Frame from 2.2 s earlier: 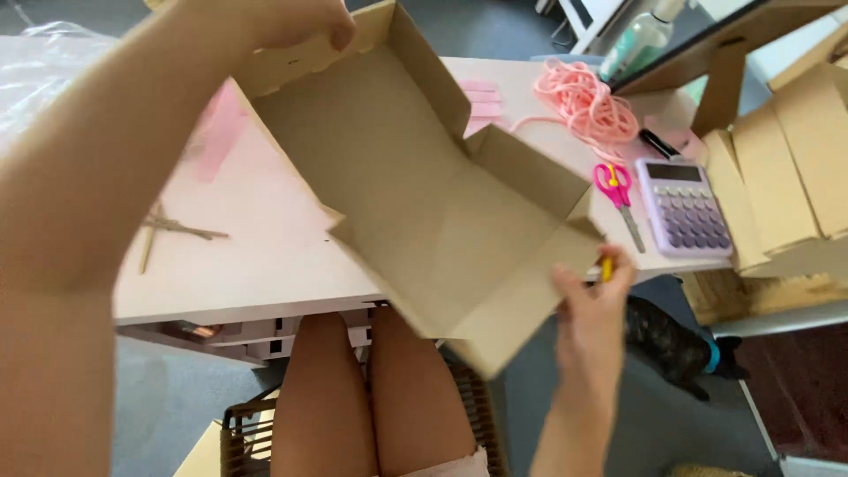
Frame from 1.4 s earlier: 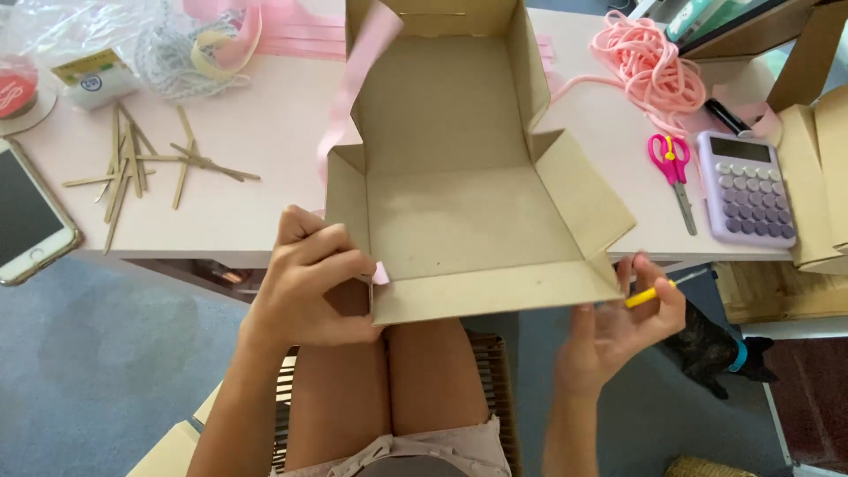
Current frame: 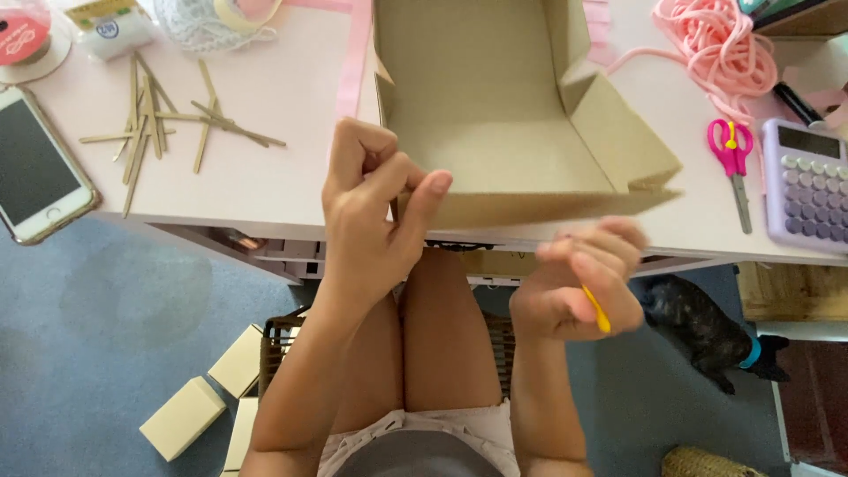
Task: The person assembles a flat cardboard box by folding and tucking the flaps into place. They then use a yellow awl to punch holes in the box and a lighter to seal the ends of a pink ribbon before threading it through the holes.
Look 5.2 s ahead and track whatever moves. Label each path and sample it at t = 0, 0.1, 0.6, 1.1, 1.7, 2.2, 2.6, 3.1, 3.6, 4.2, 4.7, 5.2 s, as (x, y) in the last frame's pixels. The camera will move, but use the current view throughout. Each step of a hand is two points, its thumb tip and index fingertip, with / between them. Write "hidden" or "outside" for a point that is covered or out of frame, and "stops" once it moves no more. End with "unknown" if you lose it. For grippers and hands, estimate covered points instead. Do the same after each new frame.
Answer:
open cardboard box: (480, 113) (491, 118) (519, 121) (541, 121) (551, 116) (552, 117) (549, 119) (546, 118) (545, 121) (546, 122) (554, 124) (570, 127)
yellow awl: (596, 307) (628, 263) (672, 275) (571, 289) (574, 294) (595, 288) (586, 282) (604, 286) (594, 286) (611, 278) (659, 287) outside
pink ribbon strip: (352, 73) (359, 79) (379, 82) (396, 63) (410, 57) (410, 61) (407, 63) (407, 66) (407, 67) (410, 72) hidden hidden
left hand: (444, 166)/(414, 207) (456, 178)/(428, 212) (501, 188)/(425, 227) (530, 172)/(450, 229) (534, 175)/(453, 231) (542, 177)/(454, 234) (545, 179)/(458, 235) (545, 181)/(460, 235) (554, 183)/(472, 238) (557, 192)/(478, 246) (551, 187)/(467, 242) (549, 224)/(520, 247)
right hand: (581, 327)/(569, 263) (615, 276)/(587, 194) (697, 304)/(660, 260) (558, 290)/(559, 267) (563, 296)/(561, 267) (587, 293)/(577, 264) (580, 283)/(570, 253) (602, 292)/(584, 264) (591, 290)/(573, 260) (611, 273)/(580, 253) (678, 295)/(631, 283) outside

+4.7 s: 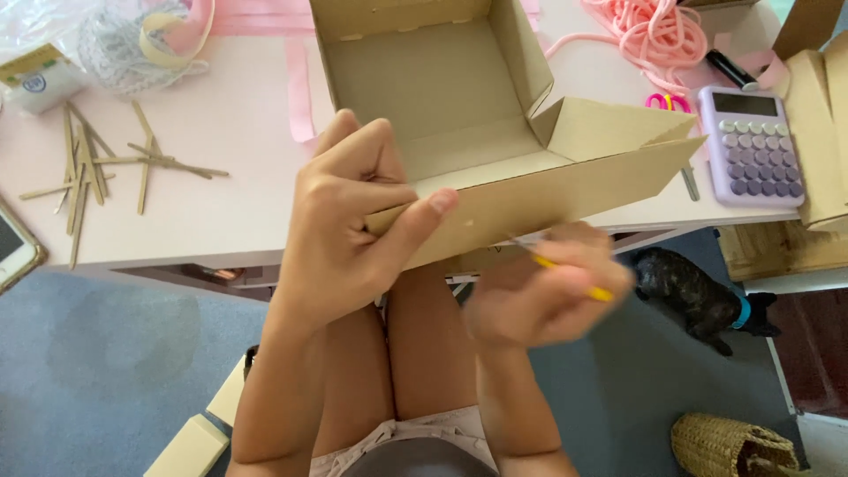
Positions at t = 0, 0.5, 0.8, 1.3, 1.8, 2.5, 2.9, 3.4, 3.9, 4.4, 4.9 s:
open cardboard box: (444, 126) (493, 137) (527, 152) (565, 131) (497, 149) (468, 146) (464, 150) (447, 145) (429, 122) (388, 158) (382, 155)
yellow awl: (563, 270) (774, 159) (778, 157) (782, 155) (667, 280) (600, 253) (585, 250) (574, 255) (623, 153) (656, 149) (656, 149)
pink ribbon strip: hidden hidden hidden hidden hidden hidden hidden hidden hidden (320, 181) (323, 200)
left hand: (451, 187)/(383, 251) (453, 224)/(438, 248) (436, 203)/(398, 242) (493, 213)/(449, 186) (535, 180)/(440, 173) (524, 186)/(440, 172) (520, 188)/(440, 173) (507, 185)/(436, 170) (494, 224)/(409, 216) (440, 272)/(427, 293) (410, 288)/(402, 319)
right hand: (587, 275)/(552, 268) (821, 200)/(770, 144) (824, 174)/(745, 153) (830, 160)/(756, 158) (704, 321)/(667, 265) (613, 253)/(576, 230) (587, 246)/(556, 224) (575, 249)/(555, 232) (625, 185)/(612, 129) (493, 282)/(460, 282) (446, 286)/(451, 282)

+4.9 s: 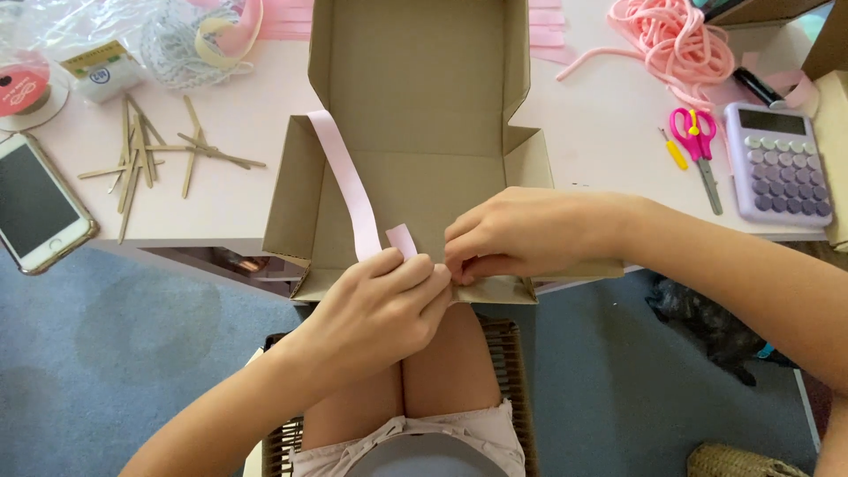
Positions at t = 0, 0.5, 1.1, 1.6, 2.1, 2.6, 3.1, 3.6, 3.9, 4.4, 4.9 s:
open cardboard box: (413, 143) (414, 142) (424, 119) (426, 131) (426, 130) stops
pink ribbon strip: (352, 188) (358, 192) (344, 140) (343, 186) (360, 294) (372, 367) (403, 353) (419, 344) (424, 347) (440, 360) (480, 347)
left hand: (429, 276)/(420, 305) (437, 288)/(429, 305) (359, 217)/(414, 198) (316, 172)/(316, 173) unknown
right hand: (463, 278)/(468, 274) (461, 263)/(473, 269) (641, 132)/(630, 123) (416, 277)/(444, 233) (432, 272)/(441, 236) (380, 424)/(392, 326) (437, 330)/(430, 334) (450, 325)/(454, 309) (448, 334)/(463, 315) (459, 345)/(462, 330) (602, 286)/(603, 292)

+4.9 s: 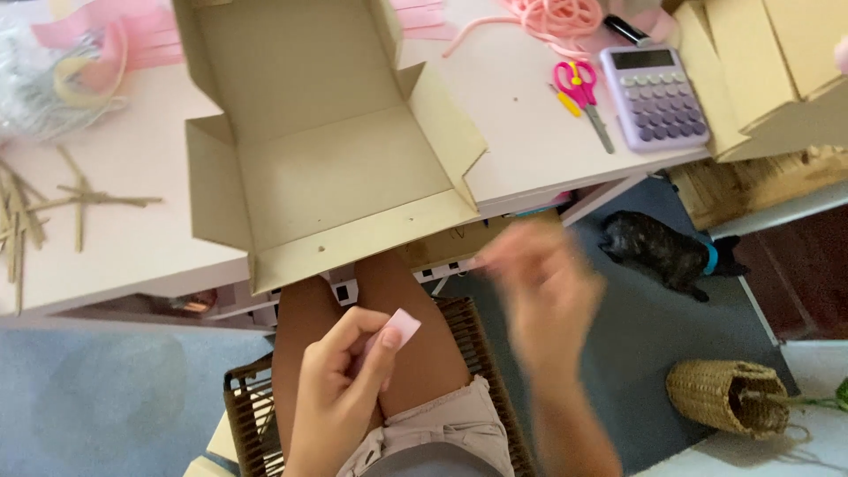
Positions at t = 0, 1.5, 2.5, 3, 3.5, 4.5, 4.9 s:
pink ribbon strip: (399, 329) (369, 319) (353, 335) (349, 339) (361, 348) (349, 345) (349, 347)
black lighter: (627, 32) (451, 288) (429, 342) (422, 348) (421, 362) (414, 373) (392, 390)
left hand: (392, 333)/(398, 351) (371, 317)/(384, 326) (352, 335)/(363, 346) (342, 338)/(365, 344) (351, 351)/(367, 354) (345, 342)/(360, 350) (341, 344)/(354, 355)
right hand: (496, 244)/(499, 249) (465, 290)/(460, 244) (445, 319)/(419, 315) (433, 325)/(427, 323) (430, 342)/(423, 336) (441, 340)/(417, 315) (458, 386)/(392, 297)

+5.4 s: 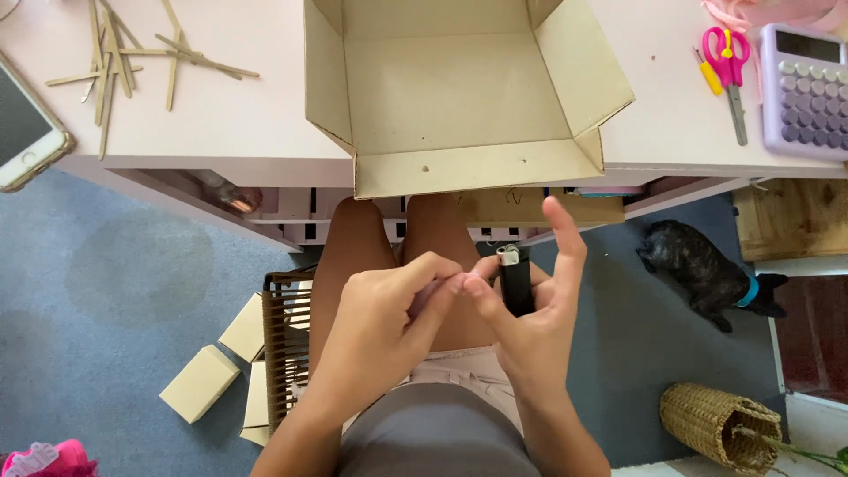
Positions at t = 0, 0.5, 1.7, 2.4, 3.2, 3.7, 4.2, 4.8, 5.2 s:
yellow awl: (709, 76) (709, 76) (709, 76) (709, 76) (709, 76) (709, 76) (709, 76) (757, 58) (526, 142)
pink ribbon strip: (453, 281) (530, 351) (414, 284) (428, 299) (414, 307) (387, 291) (296, 280) (415, 247) (404, 259)
black lighter: (515, 281) (831, 292) (498, 315) (474, 318) (462, 323) (713, 149) (683, 115) (700, 126) (700, 126)
left hand: (458, 284)/(455, 298) (305, 431)/(251, 437) (407, 286)/(427, 283) (406, 295)/(387, 271) (393, 302)/(381, 279) (386, 289)/(385, 271) (282, 294)/(288, 248) (420, 247)/(432, 256) (415, 200)/(429, 208)
right hand: (472, 279)/(551, 203) (783, 264)/outside (499, 301)/(488, 281) (474, 298)/(474, 288) (461, 310)/(458, 293) (695, 169)/(725, 123) (685, 117)/(701, 88) (739, 69)/(747, 65) (502, 172)/(498, 148)

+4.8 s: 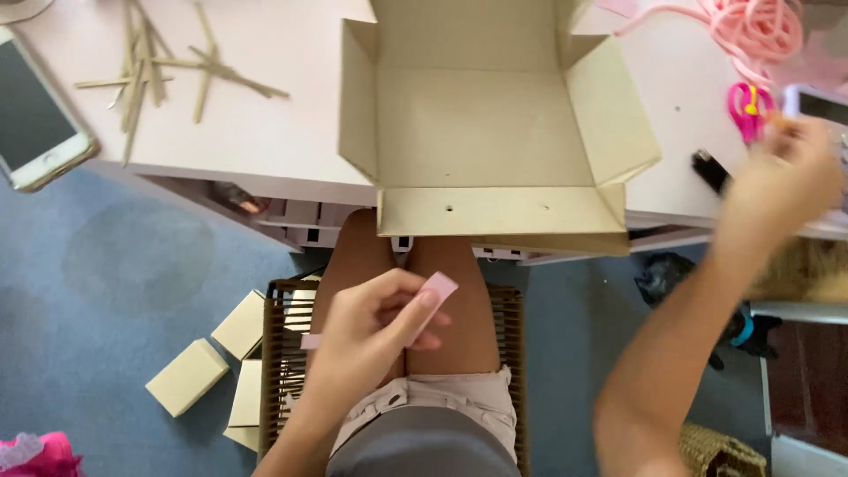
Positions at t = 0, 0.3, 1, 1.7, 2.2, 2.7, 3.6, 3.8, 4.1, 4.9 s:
open cardboard box: (474, 82) (474, 82) (469, 111) (473, 124) stops
yellow awl: (779, 126) (553, 203) (463, 227) (460, 283) hidden hidden hidden hidden hidden hidden
pink ribbon strip: (431, 291) (417, 299) (422, 275) (416, 271) stops
left hand: (437, 294)/(446, 300) (435, 243)/(445, 248) (420, 246)/(436, 235) (424, 240)/(426, 242) stops
right hand: (761, 135)/(769, 132) (527, 231)/(526, 209) (446, 256)/(454, 246) (465, 283)/(462, 268) (465, 246)/(441, 253) (455, 243)/(433, 244) (456, 252)/(434, 241) (456, 257)/(434, 246) (457, 252)/(434, 237) (458, 256)/(435, 239)

